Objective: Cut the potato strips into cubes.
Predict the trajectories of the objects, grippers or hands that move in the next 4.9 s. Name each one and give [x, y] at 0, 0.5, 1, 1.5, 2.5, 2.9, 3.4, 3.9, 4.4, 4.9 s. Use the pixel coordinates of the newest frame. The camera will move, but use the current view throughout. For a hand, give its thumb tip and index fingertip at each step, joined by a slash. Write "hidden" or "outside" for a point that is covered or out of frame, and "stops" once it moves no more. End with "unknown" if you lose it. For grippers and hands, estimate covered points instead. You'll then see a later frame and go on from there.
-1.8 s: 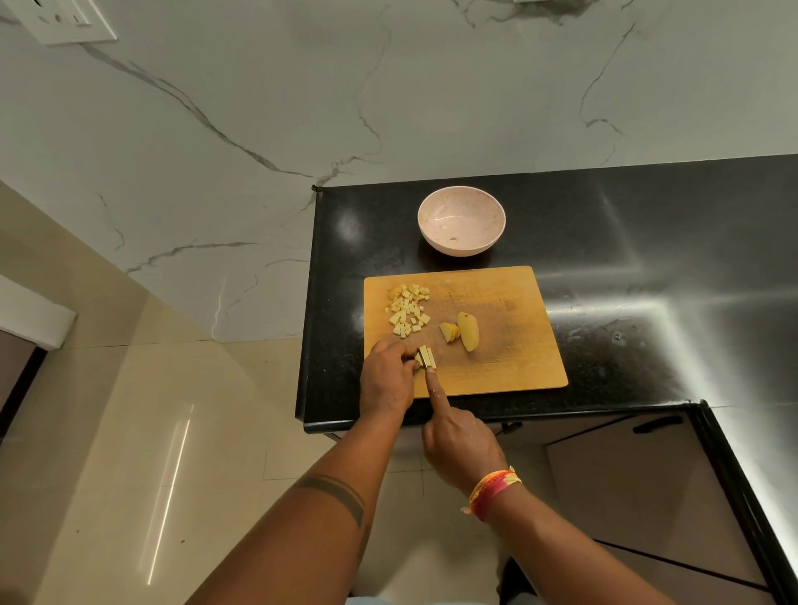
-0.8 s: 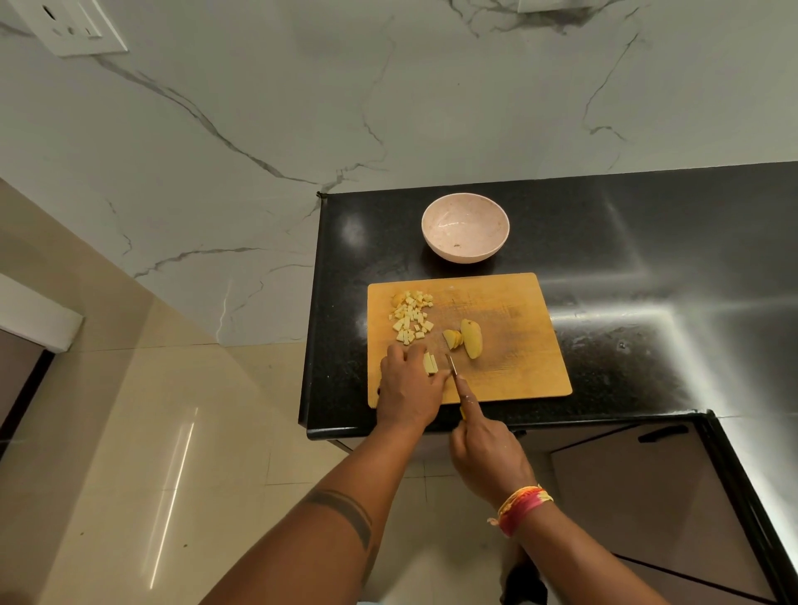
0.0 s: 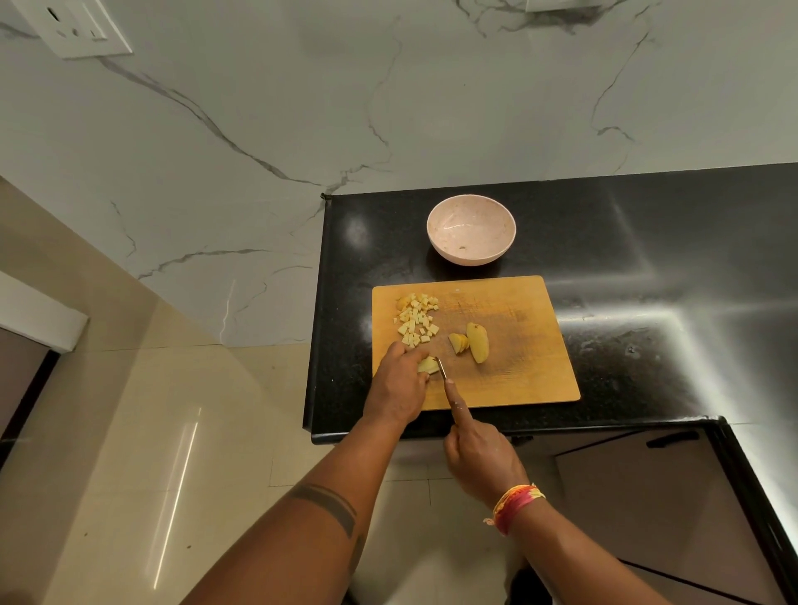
small kitchen knife: [444, 373] [441, 369] [436, 366] [442, 392] [438, 389] [423, 371] [433, 390] [436, 358] [471, 350] [463, 349]
left hand: [424, 368]/[423, 342] [425, 371]/[425, 343] [425, 364]/[424, 351] [426, 362]/[422, 348] [419, 367]/[417, 351] [414, 370]/[417, 358] [414, 362]/[413, 352] [423, 354]/[417, 335] [456, 341]/[458, 326] [454, 346]/[455, 334]
right hand: [453, 431]/[457, 375] [447, 425]/[451, 371] [442, 420]/[446, 366] [454, 459]/[461, 396] [450, 453]/[455, 392] [432, 425]/[436, 372] [449, 455]/[453, 393] [435, 418]/[444, 364] [470, 411]/[479, 353] [468, 409]/[474, 350]

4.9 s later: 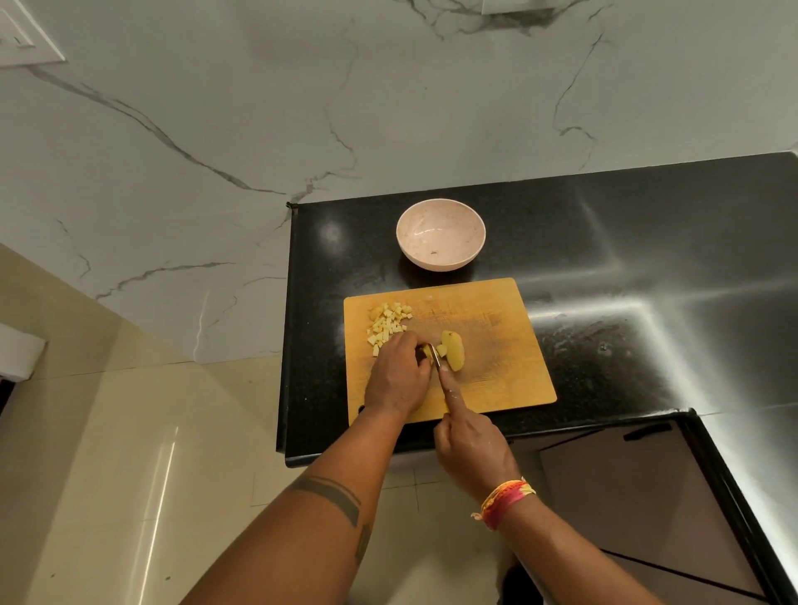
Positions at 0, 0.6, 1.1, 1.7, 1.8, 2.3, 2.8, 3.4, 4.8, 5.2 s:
small kitchen knife: [438, 359] [432, 380] [427, 379] [424, 385] [428, 395] [425, 382] [424, 399] [415, 383] [428, 384] [416, 376]
small potato slice: [426, 351] [419, 372] [417, 376] [417, 378] [418, 376] [417, 377] [417, 377] [418, 376] [413, 376] [411, 377]
left hand: [429, 356]/[429, 343] [421, 379]/[421, 364] [417, 377]/[414, 358] [414, 373]/[412, 359] [414, 374]/[412, 359] [410, 375]/[409, 363] [411, 375]/[409, 366] [405, 375]/[406, 369] [410, 376]/[408, 362] [405, 372]/[406, 362]
right hand: [446, 420]/[448, 360] [440, 439]/[444, 380] [431, 436]/[437, 380] [434, 455]/[440, 393] [441, 468]/[445, 403] [431, 440]/[436, 383] [434, 469]/[439, 406] [423, 442]/[426, 385] [437, 446]/[440, 387] [425, 437]/[428, 377]

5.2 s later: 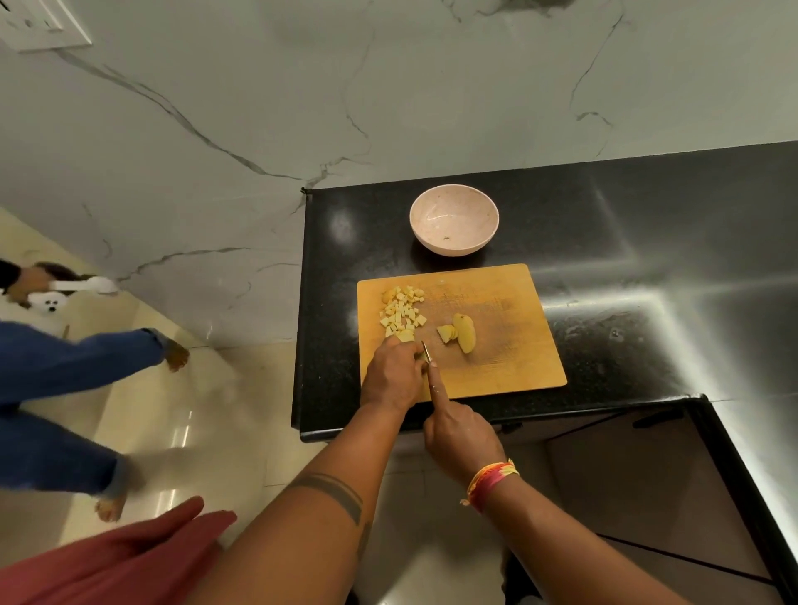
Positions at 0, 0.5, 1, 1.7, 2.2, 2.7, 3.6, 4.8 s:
small kitchen knife: [428, 355] [436, 373] [425, 367] [430, 355] [432, 351] [464, 342] [449, 371] [449, 379]
small potato slice: [423, 358] [422, 358] [427, 358] [422, 346] [421, 341] hidden hidden hidden
small potato slice: [445, 333] [445, 333] [445, 333] [445, 333] [445, 333] [450, 330] [436, 364] [436, 366]
left hand: [417, 353]/[418, 344] [417, 359]/[414, 342] [416, 354]/[413, 347] [415, 349]/[411, 342] [423, 341]/[415, 336] [450, 333]/[448, 320] [437, 368]/[435, 346] [431, 365]/[430, 354]
right hand: [436, 415]/[440, 358] [446, 435]/[450, 373] [435, 427]/[439, 369] [434, 411]/[440, 356] [436, 408]/[441, 352] [468, 401]/[473, 344] [460, 431]/[462, 372] [464, 452]/[466, 387]

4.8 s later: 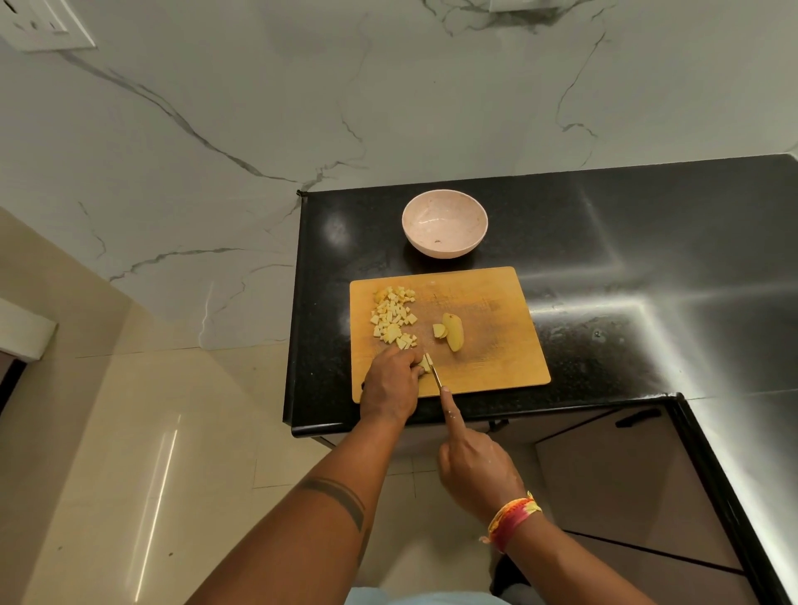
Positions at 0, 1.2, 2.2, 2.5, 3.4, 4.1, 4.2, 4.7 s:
small kitchen knife: [436, 375] [424, 368] [443, 359] [442, 363] [432, 359] [436, 376] [436, 370] [426, 361]
right hand: [451, 446]/[453, 383] [433, 425]/[435, 370] [453, 416]/[454, 362] [453, 422]/[454, 367] [440, 414]/[442, 360] [449, 441]/[453, 380] [446, 434]/[450, 374] [435, 418]/[436, 362]

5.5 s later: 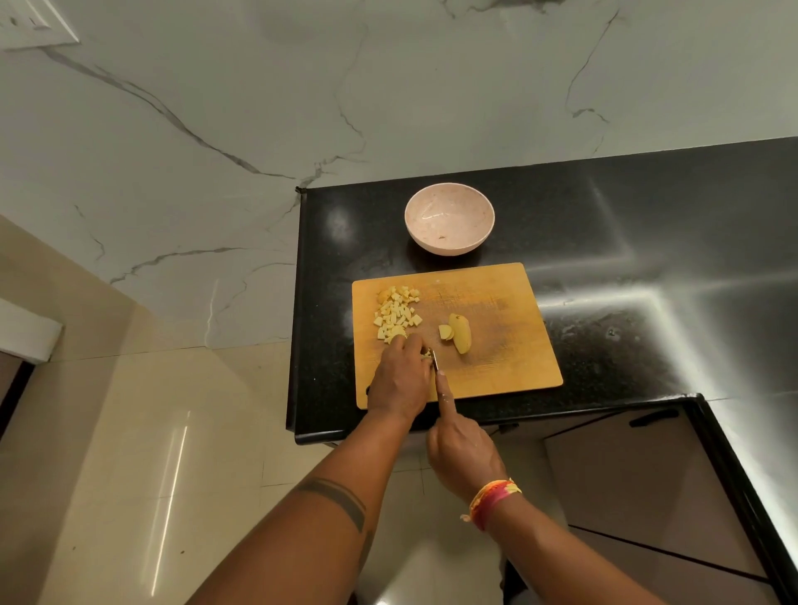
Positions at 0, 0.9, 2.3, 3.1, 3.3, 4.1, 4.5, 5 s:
small kitchen knife: [436, 364] [462, 343] [442, 376] [446, 389] [436, 378] [464, 375] [452, 380] [443, 378]
small potato slice: [445, 332] [445, 329] [433, 370] [434, 372] [436, 372] [436, 372] [436, 371] [430, 370]
left hand: [427, 352]/[423, 342] [448, 336]/[451, 323] [429, 368]/[432, 356] [426, 368]/[429, 360] [423, 368]/[425, 361] [448, 372]/[437, 357] [434, 374]/[436, 354] [426, 371]/[427, 354]
right hand: [437, 425]/[446, 367] [466, 408]/[474, 348] [448, 438]/[453, 379] [457, 460]/[460, 395] [446, 442]/[450, 381] [470, 443]/[478, 383] [461, 443]/[465, 381] [450, 443]/[453, 381]

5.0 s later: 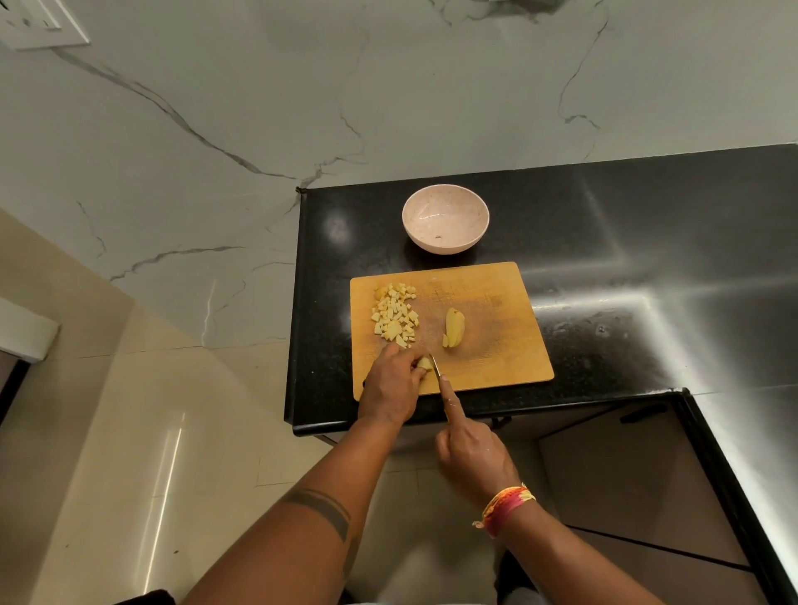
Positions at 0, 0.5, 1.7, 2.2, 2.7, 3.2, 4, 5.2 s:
small kitchen knife: [438, 371] [430, 367] [427, 377] [444, 379] [431, 340] [456, 340] [445, 360] [464, 365]
small potato slice: [425, 363] [423, 360] [426, 369] [423, 367] [415, 333] hidden hidden hidden
tiny potato sliver: [445, 341] [445, 341] [445, 341] [445, 341] [445, 341] [445, 337] [435, 355] hidden
left hand: [422, 364]/[423, 348] [421, 357]/[420, 353] [418, 361]/[415, 357] [433, 374]/[425, 356] [412, 334]/[411, 323] [445, 339]/[445, 330] [430, 351]/[433, 346] [444, 352]/[441, 347]
right hand: [444, 433]/[448, 373] [438, 431]/[442, 372] [437, 438]/[440, 380] [451, 446]/[458, 385] [435, 401]/[440, 344] [461, 403]/[467, 345] [454, 417]/[457, 361] [474, 427]/[477, 369]

